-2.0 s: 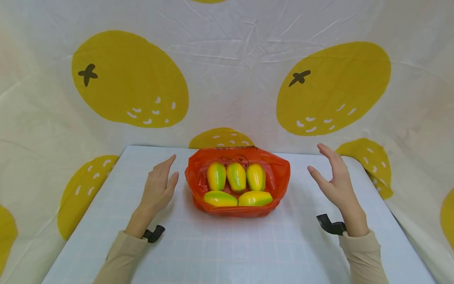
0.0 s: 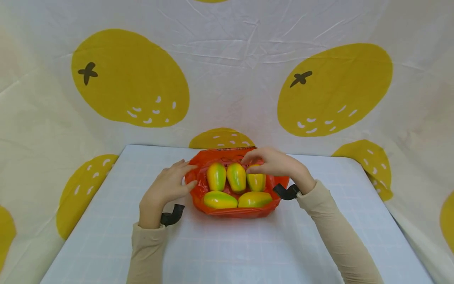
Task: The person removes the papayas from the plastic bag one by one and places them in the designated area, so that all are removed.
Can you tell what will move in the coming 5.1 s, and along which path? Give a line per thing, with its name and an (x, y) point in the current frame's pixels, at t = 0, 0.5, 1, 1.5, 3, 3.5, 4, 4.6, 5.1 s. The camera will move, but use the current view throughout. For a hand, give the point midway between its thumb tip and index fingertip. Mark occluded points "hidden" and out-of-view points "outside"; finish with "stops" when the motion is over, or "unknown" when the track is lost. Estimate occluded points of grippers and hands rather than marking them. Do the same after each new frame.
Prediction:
yellow-green papaya: (255, 200) (255, 200) (255, 200) (254, 201) (250, 188) (250, 178) (254, 172) (272, 168) (295, 161)
right hand: (244, 171) (241, 182) (247, 199) (250, 202) (249, 186) (248, 176) (254, 167) (276, 161) (301, 153)

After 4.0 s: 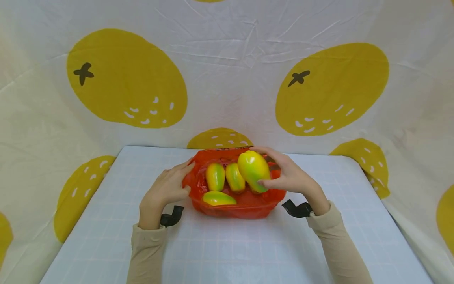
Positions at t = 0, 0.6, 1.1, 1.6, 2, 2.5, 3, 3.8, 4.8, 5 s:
yellow-green papaya: (254, 171) (272, 167) (295, 159) (314, 151) (314, 152) (304, 159) (297, 166) hidden (295, 169) (295, 169)
right hand: (253, 166) (275, 160) (300, 152) (321, 147) (322, 148) (311, 157) (304, 161) unknown

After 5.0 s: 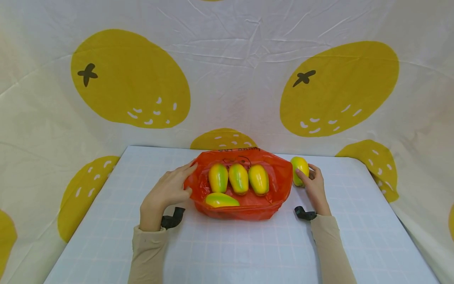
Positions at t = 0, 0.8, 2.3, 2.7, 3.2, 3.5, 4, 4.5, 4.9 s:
right hand: (306, 167) (308, 165) (317, 153) (314, 152) (308, 152) (300, 149) (283, 144) (259, 143) (236, 156)

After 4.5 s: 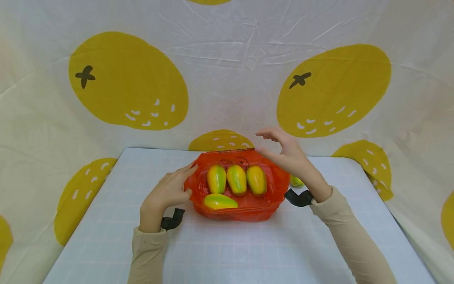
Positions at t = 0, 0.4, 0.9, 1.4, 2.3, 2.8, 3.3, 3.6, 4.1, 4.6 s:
yellow-green papaya: (221, 203) (221, 203) (221, 203) (221, 203) (220, 203) (220, 203) (220, 203) (220, 202) (219, 198) (221, 188)
right hand: (257, 144) (234, 157) (214, 175) (213, 189) (215, 203) (215, 206) (215, 206) (215, 204) (216, 199) (218, 188)

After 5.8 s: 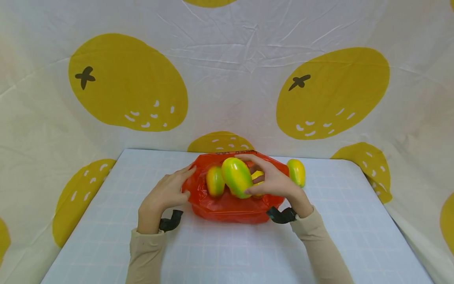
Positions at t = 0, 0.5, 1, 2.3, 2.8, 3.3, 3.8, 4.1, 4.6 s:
yellow-green papaya: (238, 177) (251, 172) (276, 167) (331, 159) (333, 160) (330, 164) (326, 168) (323, 171) (319, 173)
right hand: (239, 175) (256, 169) (283, 165) (340, 157) (341, 158) (338, 164) (334, 167) (331, 169) (325, 171)

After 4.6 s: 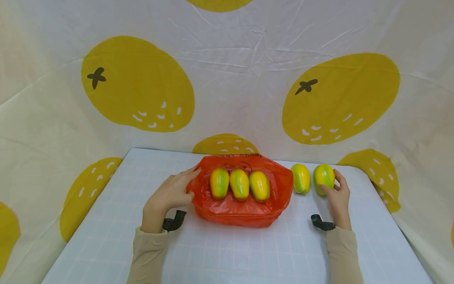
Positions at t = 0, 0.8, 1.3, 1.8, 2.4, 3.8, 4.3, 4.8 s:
right hand: (331, 177) (326, 178) (326, 177) (326, 176) (327, 175) (332, 171) (334, 168) (332, 164)

